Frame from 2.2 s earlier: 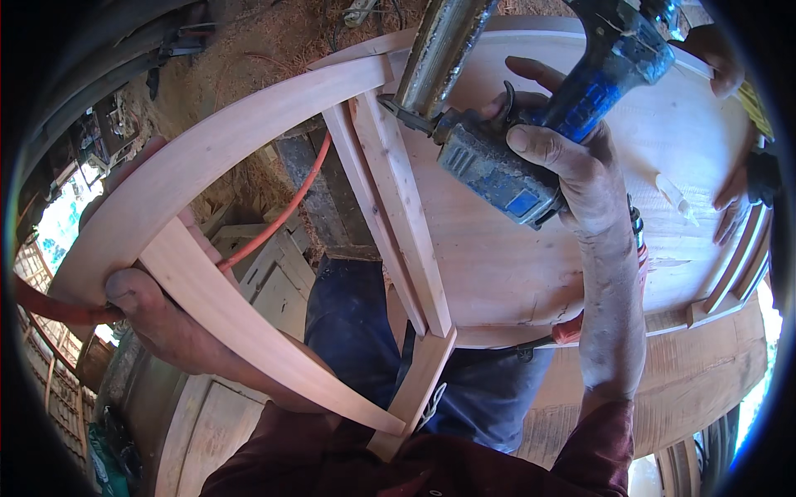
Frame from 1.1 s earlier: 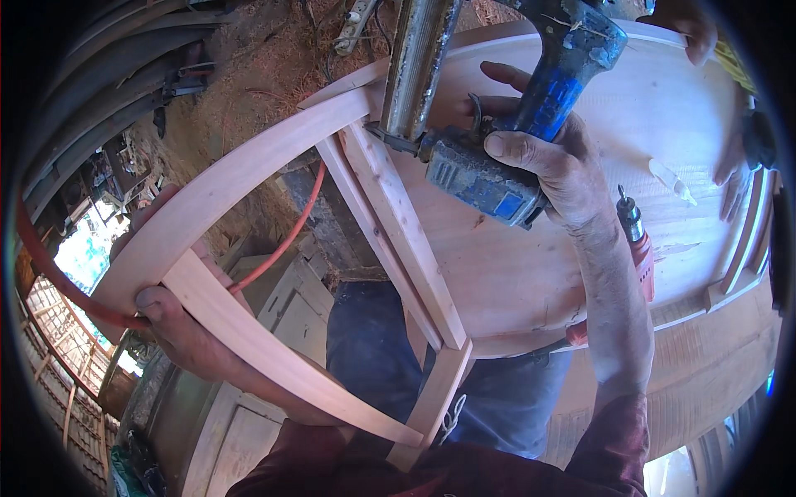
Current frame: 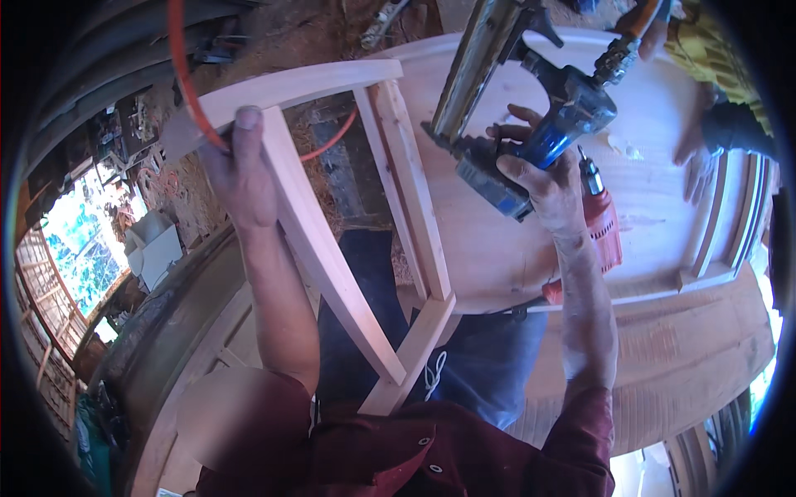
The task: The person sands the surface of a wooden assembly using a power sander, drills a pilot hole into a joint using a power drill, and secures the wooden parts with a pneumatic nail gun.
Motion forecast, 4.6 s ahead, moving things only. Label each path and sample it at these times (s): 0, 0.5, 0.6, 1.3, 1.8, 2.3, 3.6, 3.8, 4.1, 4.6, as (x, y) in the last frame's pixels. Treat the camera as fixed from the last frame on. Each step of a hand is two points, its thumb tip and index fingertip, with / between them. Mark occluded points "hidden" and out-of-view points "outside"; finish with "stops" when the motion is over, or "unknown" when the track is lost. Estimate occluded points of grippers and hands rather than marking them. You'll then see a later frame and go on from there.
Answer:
blue and grey pneumatic nail gun: (522, 118) (509, 87) (518, 106) (512, 370) (577, 350) (523, 341) (503, 297) (501, 299) stops
wooden folding leg frame: (323, 255) (329, 250) (333, 253) (329, 274) (329, 274) (329, 274) (324, 261) stops
left hand: (247, 106)/(236, 88) (258, 105)/(248, 89) (261, 99)/(250, 84) (483, 451)/(474, 382) (530, 439)/(541, 390) (154, 258)/(169, 190) (167, 125)/(177, 101) (163, 127)/(179, 94) (166, 122)/(174, 81) (172, 118)/(172, 75)
right hand: (506, 162)/(510, 111) (496, 133)/(501, 85) (511, 154)/(517, 107) (555, 348)/(549, 346) (604, 356)/(599, 337) (524, 339)/(531, 331) (509, 306)/(510, 305) (509, 309)/(508, 305) (510, 308)/(512, 307) (510, 316)/(508, 310)

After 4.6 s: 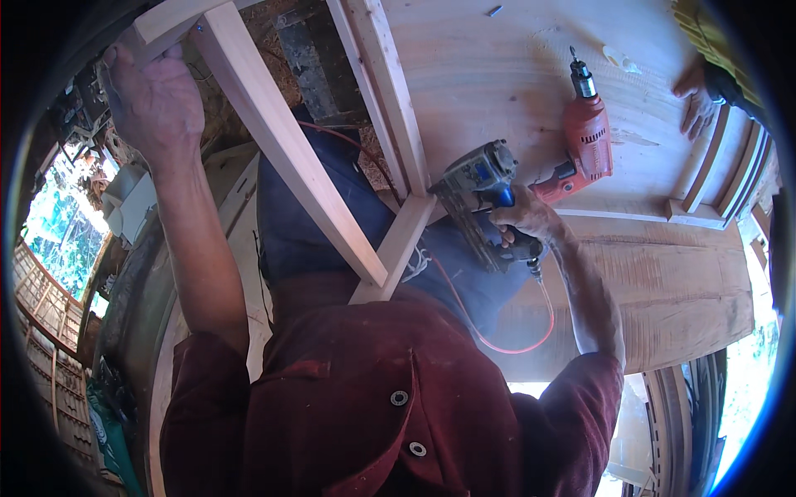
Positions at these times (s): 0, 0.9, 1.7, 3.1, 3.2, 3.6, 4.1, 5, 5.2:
blue and grey pneumatic nail gun: (488, 205) (486, 205) (560, 332) (526, 375) (527, 378) (517, 392) (528, 377) (542, 380) (543, 383)
wooden folding leg frame: (292, 155) (281, 164) (476, 104) (511, 132) (511, 132) (511, 132) (511, 132) (535, 79) (530, 82)
red corded power drill: (588, 139) (588, 139) (588, 139) (613, 212) (622, 257) (636, 220) (681, 195) (670, 172) (670, 172)
left hand: (119, 46)/(120, 12) (100, 63)/(105, 30) (504, 85)/(469, 67) (649, 189)/(627, 179) (666, 257)/(640, 229) (676, 219)/(652, 193) (690, 213)/(702, 172) (557, 58)/(506, 22) (544, 70)/(497, 31)
right hand: (496, 219)/(493, 212) (495, 221)/(496, 219) (561, 343)/(559, 344) (526, 383)/(523, 382) (528, 387)/(523, 387) (516, 401)/(513, 400) (530, 384)/(527, 384) (536, 395)/(532, 396) (544, 397)/(539, 395)

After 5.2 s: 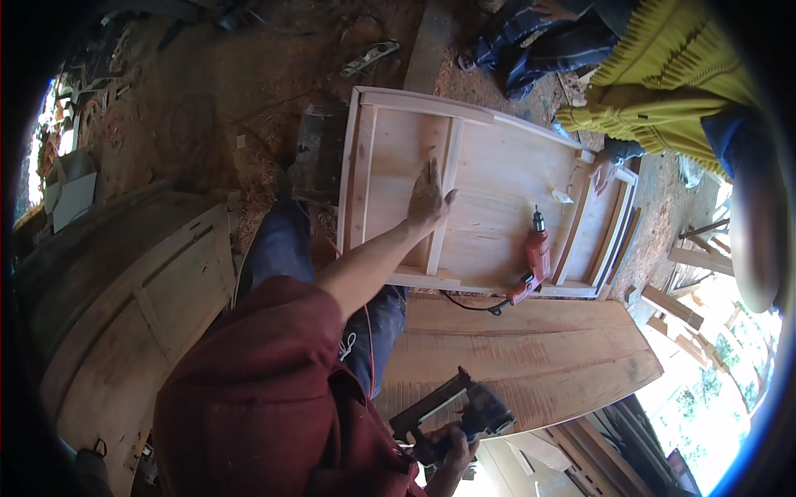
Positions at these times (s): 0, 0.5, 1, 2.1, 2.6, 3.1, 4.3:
blue and grey pneumatic nail gun: (455, 416) (491, 306) (405, 433) (371, 290) (377, 296) (378, 299) (374, 306)
left hand: (456, 190)/(434, 163) (315, 286)/(315, 268) (199, 178)/(202, 167) (237, 173)/(234, 164) (236, 179)/(232, 172) stops
right hand: (460, 427)/(454, 428) (521, 316)/(505, 320) (437, 447)/(426, 440) (365, 290)/(368, 294) (370, 298)/(374, 300) (372, 302)/(376, 305) (365, 313)/(367, 321)

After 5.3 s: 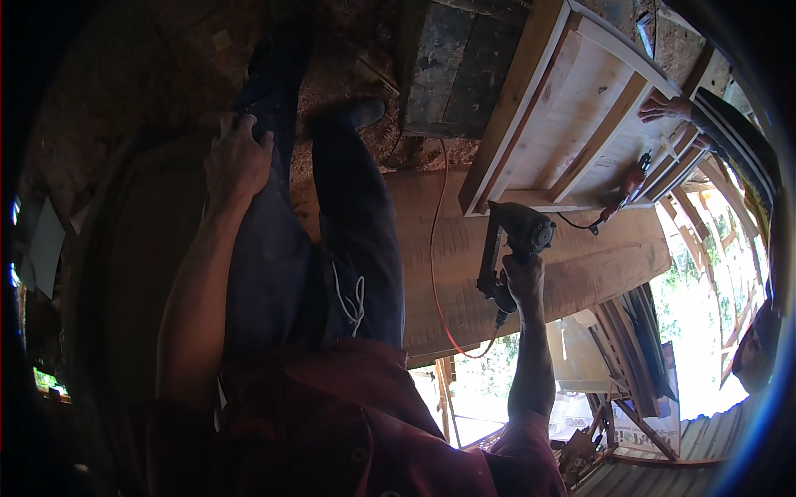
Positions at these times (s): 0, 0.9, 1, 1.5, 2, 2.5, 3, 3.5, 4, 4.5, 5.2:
blue and grey pneumatic nail gun: (514, 248) (548, 222) (540, 209) (558, 127) (521, 49) (540, 52) (549, 53) (540, 47) (537, 50) (553, 52) hidden
left hand: (268, 132)/(252, 120) (352, 59)/(342, 56) (394, 48)/(379, 52) (583, 14)/outside (511, 1)/outside (553, 36)/outside (556, 27)/(547, 4) (549, 23)/outside (549, 30)/outside (567, 36)/(550, 9) unknown
right hand: (509, 259)/(508, 264) (556, 233)/(552, 224) (548, 222)/(545, 212) (560, 131)/(556, 120) (572, 84)/(566, 77) (574, 77)/(571, 69) (586, 75)/(583, 67) (579, 66)/(578, 60) (571, 67)/(571, 63) (585, 65)/(594, 60) outside/(542, 2)

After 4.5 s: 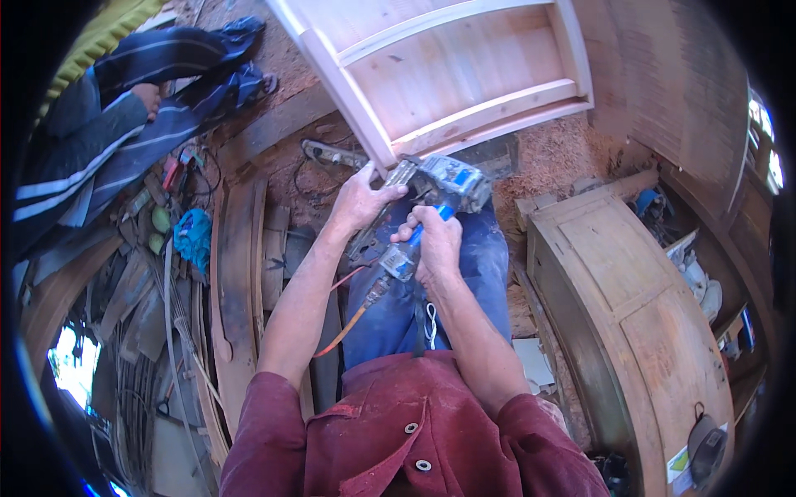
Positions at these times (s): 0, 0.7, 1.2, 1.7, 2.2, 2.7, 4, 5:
blue and grey pneumatic nail gun: (425, 205) (338, 259) (373, 252) (379, 233) (376, 234) hidden hidden hidden
wooden folding leg frame: (442, 17) (442, 17) (442, 17) (442, 17) (442, 17) (442, 17) (442, 23) (531, 182)
left hand: (407, 191)/(390, 166) (333, 278)/(321, 276) (369, 265)/(359, 266) (378, 245)/(372, 249) (373, 246)/(369, 248) (306, 116)/(296, 109) (279, 38)/(308, 38) (271, 55)/(258, 45)
right hand: (419, 210)/(415, 217) (403, 234)/(403, 209) (454, 13)/outside outside outside outside (445, 32)/(435, 19) (519, 196)/(514, 183)

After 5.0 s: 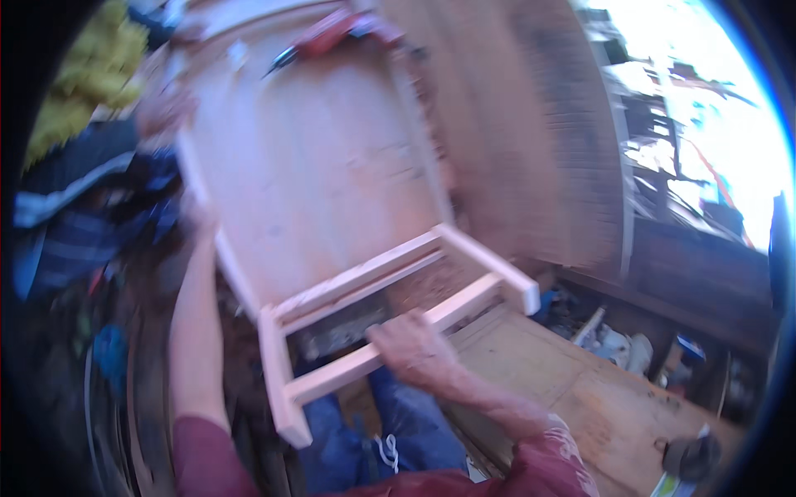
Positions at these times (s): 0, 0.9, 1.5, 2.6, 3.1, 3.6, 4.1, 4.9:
wooden folding leg frame: (404, 335) (336, 191) (329, 197) stops
small white glue bottle: (236, 55) (236, 55) (236, 55) (236, 55) (243, 130) (261, 233) (251, 237) (282, 272)
left hand: (199, 202)/(190, 188) (193, 203)/(221, 194) (230, 191)/(216, 204) (230, 185)/(220, 201) (225, 186)/(221, 196) (218, 185)/(220, 195) (213, 187)/(218, 194) (212, 187)/(216, 192)
right hand: (389, 351)/(384, 340) (300, 186)/(305, 155) (301, 162)/(311, 134) (224, 97)/(247, 56) (239, 146)/(247, 127) (271, 242)/(271, 225) (267, 247)/(263, 233) (304, 277)/(295, 265)

